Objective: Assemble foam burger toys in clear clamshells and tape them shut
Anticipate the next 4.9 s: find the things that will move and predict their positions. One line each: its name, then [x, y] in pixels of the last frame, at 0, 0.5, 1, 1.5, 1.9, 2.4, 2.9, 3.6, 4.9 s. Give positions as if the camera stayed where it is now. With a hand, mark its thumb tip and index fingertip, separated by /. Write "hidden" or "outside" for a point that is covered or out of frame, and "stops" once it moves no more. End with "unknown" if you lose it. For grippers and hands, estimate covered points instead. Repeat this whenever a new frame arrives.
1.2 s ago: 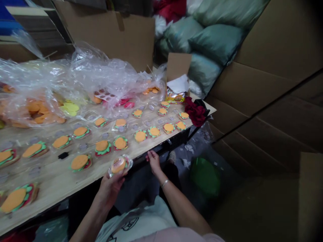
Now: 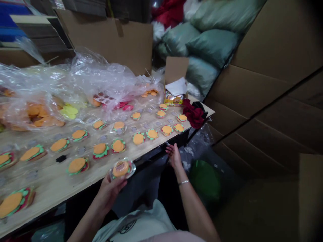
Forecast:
foam burger in clear clamshell: [123, 169] [129, 163] [128, 164] [128, 166] [120, 170] [100, 197] [41, 218] [48, 199] [47, 194]
left hand: [126, 178]/[122, 167] [128, 165]/[128, 160] [134, 170]/[129, 162] [129, 172]/[130, 167] [123, 176]/[124, 173] [102, 209]/[104, 200] [48, 226]/[51, 216] [54, 204]/[48, 204] [53, 209]/[61, 206]
right hand: [170, 145]/[167, 147] [149, 168]/[150, 172] [137, 173]/[137, 177] [132, 172]/[140, 170] [124, 181]/[123, 180] [99, 212]/[108, 212] [53, 224]/[60, 226] [81, 181]/[79, 183] [77, 177]/[77, 183]

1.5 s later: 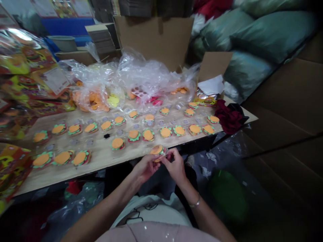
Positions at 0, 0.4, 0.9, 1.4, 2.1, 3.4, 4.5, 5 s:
foam burger in clear clamshell: [158, 152] [153, 153] [135, 169] [98, 171] [100, 160] [99, 157] hidden hidden
left hand: [159, 157]/[160, 153] [154, 159]/[155, 156] [137, 179]/[137, 173] [102, 177]/[103, 172] [104, 165]/[99, 163] [102, 168]/[106, 168] unknown
right hand: [161, 158]/[167, 158] [157, 162]/[155, 161] [135, 181]/[140, 183] [105, 177]/[108, 180] [120, 154]/[119, 155] [117, 150]/[116, 155] [234, 131]/[231, 132] [240, 122]/[236, 124]

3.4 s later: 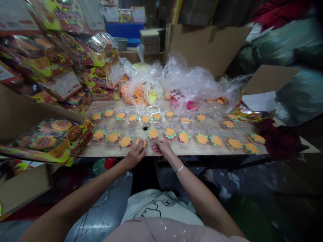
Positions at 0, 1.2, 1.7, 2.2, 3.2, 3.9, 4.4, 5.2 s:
foam burger in clear clamshell: [141, 143] hidden hidden [160, 143] [153, 146] stops
right hand: [155, 142]/[155, 145] [285, 157]/[280, 156] [295, 148]/[288, 149] [289, 158]/[288, 161] [156, 159]/[155, 159] [155, 160]/[154, 159] [159, 160]/[158, 160] [158, 145]/[157, 149]

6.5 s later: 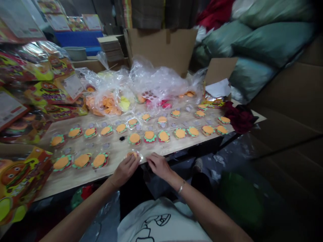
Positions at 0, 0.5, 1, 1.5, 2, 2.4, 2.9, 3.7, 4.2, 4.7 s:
foam burger in clear clamshell: [133, 157] [129, 153] [129, 152] stops
foam burger in clear clamshell: [164, 136] [164, 136] [163, 139] [164, 144] [168, 155] [160, 171] [166, 208] [164, 208] [167, 205] [169, 203]
left hand: [136, 164]/[142, 159] [133, 162]/[137, 157] [134, 161]/[138, 158] [136, 157]/[138, 157] [139, 153]/[138, 154] [153, 162]/[159, 161] [158, 187]/[167, 193] [158, 208]/[162, 192] [162, 189]/[166, 184] [163, 183]/[167, 191]
right hand: [151, 158]/[148, 159] [171, 139]/[168, 144] [171, 141]/[169, 146] [172, 146]/[170, 151] [177, 156]/[175, 163] [172, 170]/[171, 178] [179, 178]/[167, 174] [178, 204]/[172, 188] [173, 183]/[170, 179] [175, 177]/[175, 165]

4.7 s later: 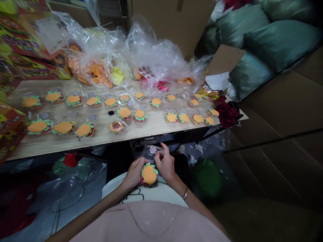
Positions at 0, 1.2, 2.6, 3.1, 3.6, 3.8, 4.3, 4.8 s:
foam burger in clear clamshell: [149, 173] [144, 168] hidden hidden [167, 166] [162, 166] [163, 173] [164, 172]
left hand: [146, 158]/[149, 164] [146, 154]/[149, 155] unknown
right hand: [158, 155]/[160, 144] [168, 151]/[164, 138] [229, 118]/[228, 118] [209, 130]/[203, 130] [174, 167]/[167, 159] [165, 170]/[166, 155] [170, 163]/[170, 165] [169, 161]/[170, 165]

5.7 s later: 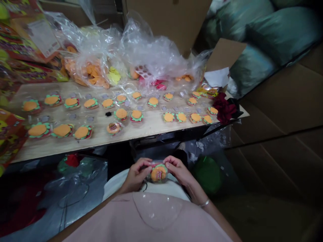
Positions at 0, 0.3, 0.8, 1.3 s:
left hand: [152, 167]/[152, 168] [155, 165]/[155, 168] [159, 170]/[158, 169] [159, 165]/[158, 167]
right hand: [165, 164]/[165, 164] [166, 165]/[167, 168] [170, 164]/[170, 167] [169, 168]/[169, 170]

